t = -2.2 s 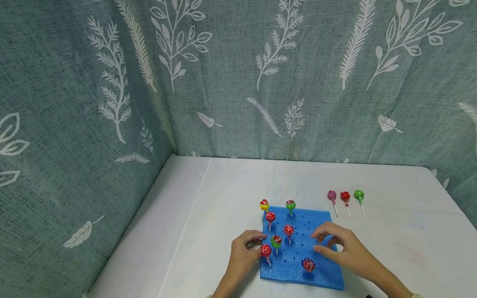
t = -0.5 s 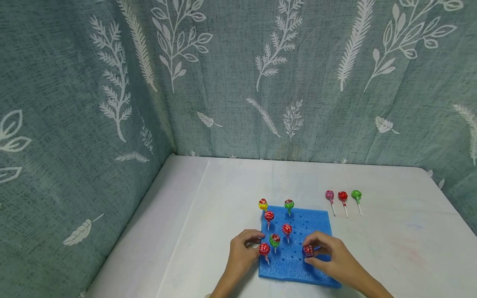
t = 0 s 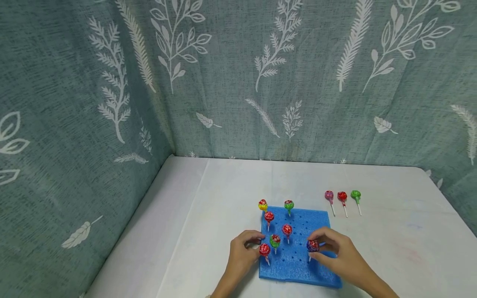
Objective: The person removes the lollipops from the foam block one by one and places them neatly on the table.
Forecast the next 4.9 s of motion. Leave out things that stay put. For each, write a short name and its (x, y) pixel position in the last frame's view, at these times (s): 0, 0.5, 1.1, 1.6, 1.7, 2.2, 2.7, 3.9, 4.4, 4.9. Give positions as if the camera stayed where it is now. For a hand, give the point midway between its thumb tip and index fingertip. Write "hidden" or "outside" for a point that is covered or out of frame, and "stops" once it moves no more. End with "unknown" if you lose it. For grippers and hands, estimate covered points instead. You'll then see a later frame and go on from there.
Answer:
purple lollipop: (313, 246) (325, 233) (339, 218) (353, 211) (356, 210) (364, 205) (369, 200) (371, 192) (369, 194) (369, 195)
right hand: (301, 245) (314, 232) (328, 217) (342, 209) (344, 208) (352, 202) (358, 196) (359, 189) (359, 192) (358, 195)

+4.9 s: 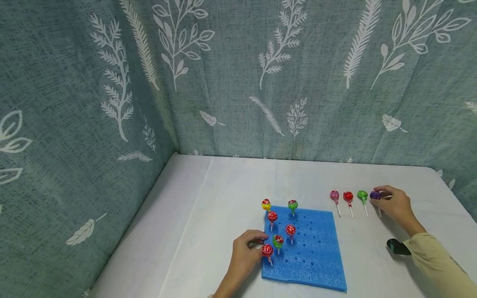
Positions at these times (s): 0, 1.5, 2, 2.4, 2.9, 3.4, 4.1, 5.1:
right hand: (365, 195) (365, 189) (353, 190) (342, 192) (328, 195) (317, 198) (301, 202) (284, 205)

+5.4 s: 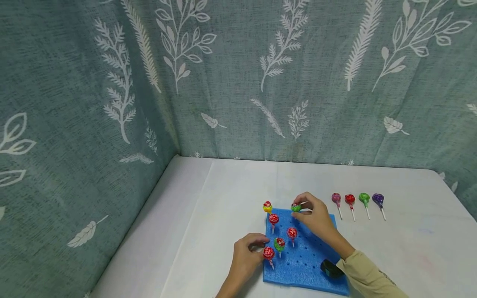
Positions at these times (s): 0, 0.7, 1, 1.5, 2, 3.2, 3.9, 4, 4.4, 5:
green lollipop: (296, 208) (298, 209) (298, 209) (299, 206) (306, 203) (334, 202) (353, 204) (355, 205) (365, 206) (374, 206)
right hand: (287, 207) (289, 208) (290, 208) (290, 205) (297, 203) (324, 201) (342, 202) (344, 202) (353, 203) (363, 203)

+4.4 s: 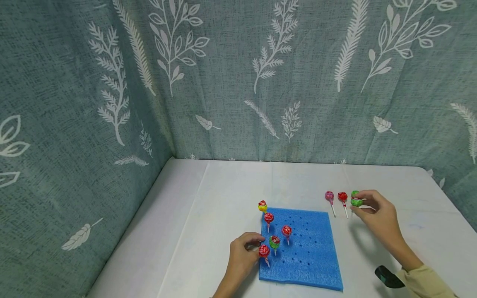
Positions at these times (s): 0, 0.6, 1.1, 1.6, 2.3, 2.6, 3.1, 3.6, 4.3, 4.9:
green lollipop: (356, 203) (365, 202) (375, 201) (382, 200) (390, 197) (391, 196) (389, 194) stops
right hand: (345, 201) (354, 200) (363, 199) (371, 198) (378, 195) (380, 194) (377, 192) stops

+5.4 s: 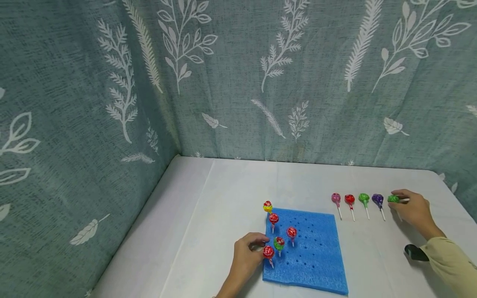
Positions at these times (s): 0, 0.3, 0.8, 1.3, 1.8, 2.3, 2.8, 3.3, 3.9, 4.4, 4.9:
pinkish-red lollipop: (291, 233) (291, 233) (291, 233) (291, 233) (291, 233) (291, 233) (291, 233) (291, 233) (291, 234) (293, 234) (302, 221)
right hand: (384, 199) (387, 198) (376, 193) (355, 196) (337, 200) (317, 211) (300, 220) (283, 229) (278, 234) (281, 233) (291, 219)

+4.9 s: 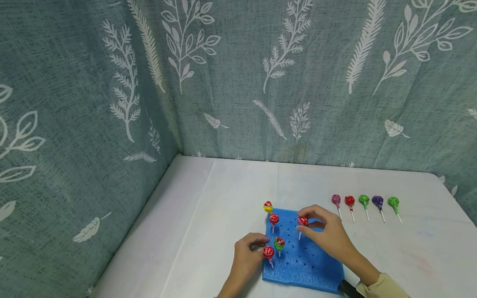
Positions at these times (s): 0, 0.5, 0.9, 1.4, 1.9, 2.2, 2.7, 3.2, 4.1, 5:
pinkish-red lollipop: (303, 222) (318, 218) (327, 216) (332, 216) (337, 217) (339, 217) (342, 220) (344, 225) (344, 231) (343, 233)
right hand: (291, 220) (307, 215) (315, 213) (320, 213) (325, 214) (327, 214) (329, 217) (331, 221) (333, 229) (334, 231)

